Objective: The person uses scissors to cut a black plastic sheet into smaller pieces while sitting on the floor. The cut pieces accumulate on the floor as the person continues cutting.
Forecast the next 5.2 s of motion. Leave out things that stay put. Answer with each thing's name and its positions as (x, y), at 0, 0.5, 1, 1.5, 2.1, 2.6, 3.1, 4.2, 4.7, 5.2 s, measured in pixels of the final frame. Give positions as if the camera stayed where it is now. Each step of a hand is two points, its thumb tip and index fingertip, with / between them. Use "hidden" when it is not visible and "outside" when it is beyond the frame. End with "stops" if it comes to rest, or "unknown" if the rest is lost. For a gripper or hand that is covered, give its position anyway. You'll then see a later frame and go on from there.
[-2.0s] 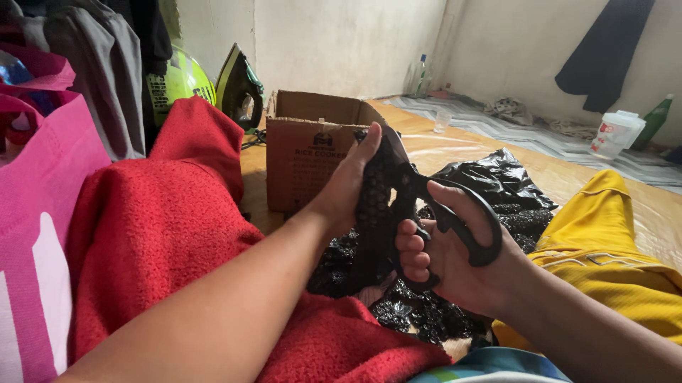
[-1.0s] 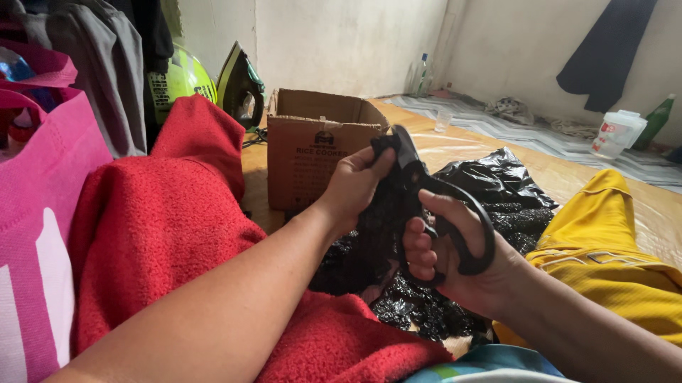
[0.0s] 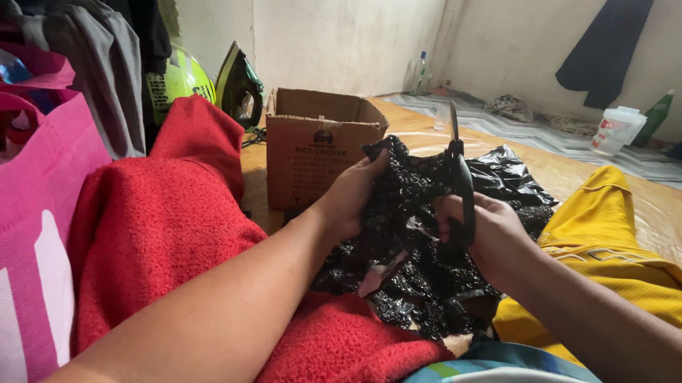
black-handled scissors: (459, 176) (470, 175) (514, 169) (513, 174) (419, 207) (413, 225) (414, 227) (420, 215) (421, 219) (419, 213)
black bubble-wrap plastic sheet: (403, 200) (416, 204) (462, 212) (434, 214) (392, 170) (387, 159) (399, 168) (416, 181) (409, 176) (390, 176)
left hand: (388, 150)/(409, 154) (395, 160)/(410, 163) (391, 187)/(365, 175) (403, 213)/(382, 195) (379, 176)/(356, 140) (363, 161)/(338, 132) (370, 164)/(350, 136) (391, 172)/(372, 140) (383, 165)/(372, 132) (387, 168)/(374, 134)
right hand: (442, 203)/(440, 205) (446, 197)/(441, 199) (482, 181)/(482, 184) (491, 164)/(488, 172) (408, 215)/(405, 242) (409, 222)/(414, 247) (408, 222)/(410, 256) (415, 210)/(412, 240) stops

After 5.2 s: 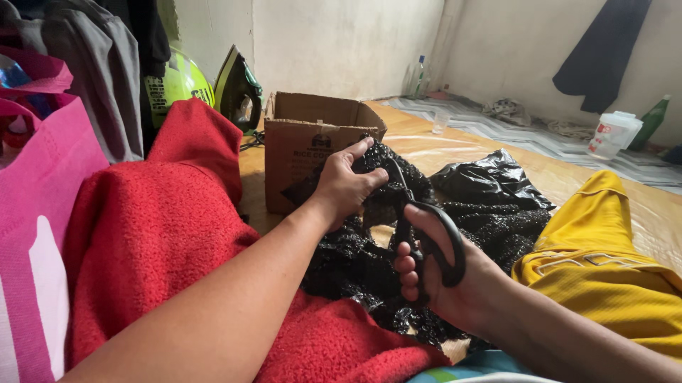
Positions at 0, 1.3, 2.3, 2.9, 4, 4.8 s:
black-handled scissors: (418, 218) (417, 215) (422, 213) (422, 217) (428, 208) (418, 206)
black bubble-wrap plastic sheet: (389, 181) (371, 175) (376, 168) (392, 193) (396, 202) (383, 204)
left hand: (386, 172)/(373, 139) (369, 156)/(365, 132) (386, 164)/(379, 132) (380, 147)/(377, 134) (397, 171)/(387, 134) (382, 158)/(379, 137)
right hand: (414, 212)/(409, 249) (415, 206)/(410, 246) (412, 200)/(407, 237) (417, 210)/(410, 231) (418, 200)/(407, 221) (420, 203)/(415, 239)

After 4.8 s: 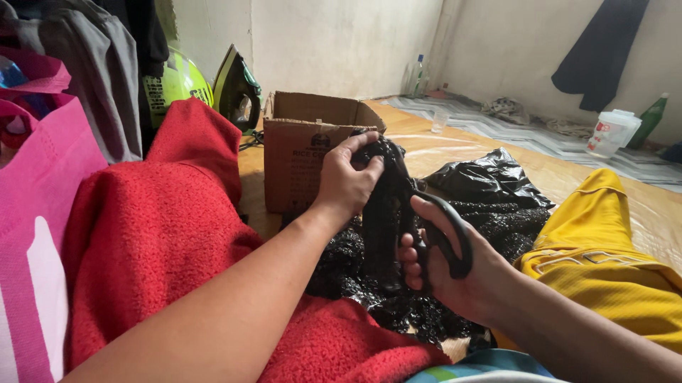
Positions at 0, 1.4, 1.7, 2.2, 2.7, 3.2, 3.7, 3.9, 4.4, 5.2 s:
black-handled scissors: (418, 204) (426, 202) (417, 208) (416, 212) (416, 208) (420, 203) (412, 206) (418, 200) (428, 193) (414, 207)
black bubble-wrap plastic sheet: (383, 202) (393, 200) (378, 209) (381, 207) (380, 208) (381, 210) (371, 211) (376, 214) (391, 213) (375, 173)
left hand: (381, 156)/(378, 135) (400, 169)/(387, 128) (384, 152)/(374, 130) (374, 155)/(369, 128) (383, 158)/(376, 128) (386, 160)/(379, 133) (376, 148)/(369, 129) (386, 155)/(377, 134) (398, 163)/(391, 137) (366, 146)/(351, 123)
right hand: (420, 202)/(415, 237) (420, 195)/(414, 229) (416, 203)/(402, 219) (416, 200)/(405, 245) (417, 200)/(408, 240) (423, 195)/(409, 234) (414, 197)/(405, 241) (422, 189)/(407, 227) (429, 186)/(418, 224) (415, 206)/(410, 242)

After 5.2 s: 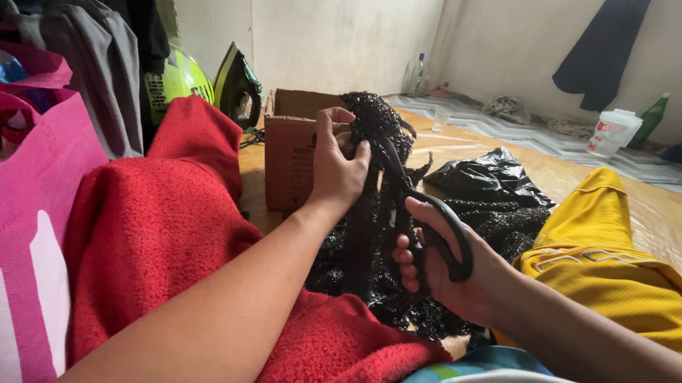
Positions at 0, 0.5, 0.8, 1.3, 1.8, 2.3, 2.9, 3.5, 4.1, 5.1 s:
black-handled scissors: (413, 204) (417, 201) (415, 206) (421, 198) (412, 203) (414, 198) (426, 194) (424, 193) (429, 190) (416, 200)
black bubble-wrap plastic sheet: (375, 170) (379, 179) (382, 182) (388, 183) (380, 179) (384, 190) (395, 199) (392, 203) (392, 209) (373, 183)
left hand: (365, 144)/(351, 121) (387, 154)/(377, 119) (386, 154)/(377, 117) (396, 162)/(384, 120) (372, 131)/(368, 119) (378, 143)/(374, 116) (393, 154)/(388, 125) (388, 156)/(387, 126) (396, 159)/(397, 127) (380, 138)/(358, 120)
right hand: (415, 203)/(410, 239) (417, 197)/(410, 234) (411, 203)/(409, 242) (411, 200)/(413, 230) (416, 204)/(409, 235) (414, 194)/(406, 235) (419, 192)/(413, 230) (422, 191)/(413, 230) (429, 182)/(419, 222) (413, 203)/(410, 239)

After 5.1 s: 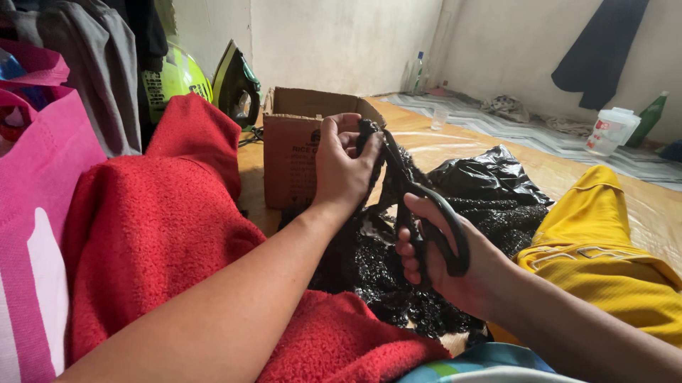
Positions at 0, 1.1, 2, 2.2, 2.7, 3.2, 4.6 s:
black-handled scissors: (415, 198) (418, 198) (417, 198) (419, 199) (462, 177) (480, 159) (418, 236)
black bubble-wrap plastic sheet: (372, 181) (372, 209) (371, 209) (372, 210) (406, 176) (432, 183) (370, 180)
left hand: (379, 136)/(357, 117) (387, 148)/(369, 128) (382, 147)/(362, 126) (387, 148)/(365, 125) (370, 147)/(354, 133) (439, 234)/(387, 167) (368, 190)/(351, 148)
right hand: (412, 200)/(409, 237) (416, 204)/(417, 228) (418, 202)/(415, 234) (411, 207)/(416, 231) (452, 176)/(448, 203) (469, 160)/(465, 185) (416, 237)/(422, 270)

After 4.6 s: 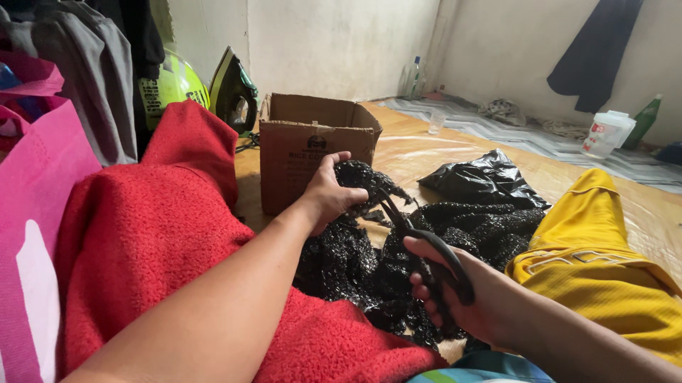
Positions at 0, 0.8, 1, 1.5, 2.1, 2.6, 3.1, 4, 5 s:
black-handled scissors: (416, 243) (416, 237) (415, 238) (416, 233) (415, 231) (418, 233) (420, 226) (419, 223) (421, 233)
black bubble-wrap plastic sheet: (368, 186) (379, 200) (381, 200) (387, 200) (388, 200) (393, 200) (394, 196) (394, 195) (388, 214)
left hand: (366, 196)/(349, 155) (375, 185)/(365, 160) (380, 184)/(368, 158) (385, 187)/(375, 160) (388, 187)/(377, 159) (395, 190)/(383, 159) (402, 193)/(386, 160) (399, 195)/(382, 162) (391, 177)/(384, 180)
right hand: (413, 244)/(420, 276) (412, 238)/(418, 276) (412, 235)/(418, 273) (412, 229)/(412, 266) (409, 227)/(408, 268) (409, 230)/(408, 264) (416, 220)/(413, 255) (418, 218)/(413, 253) (414, 231)/(416, 258)

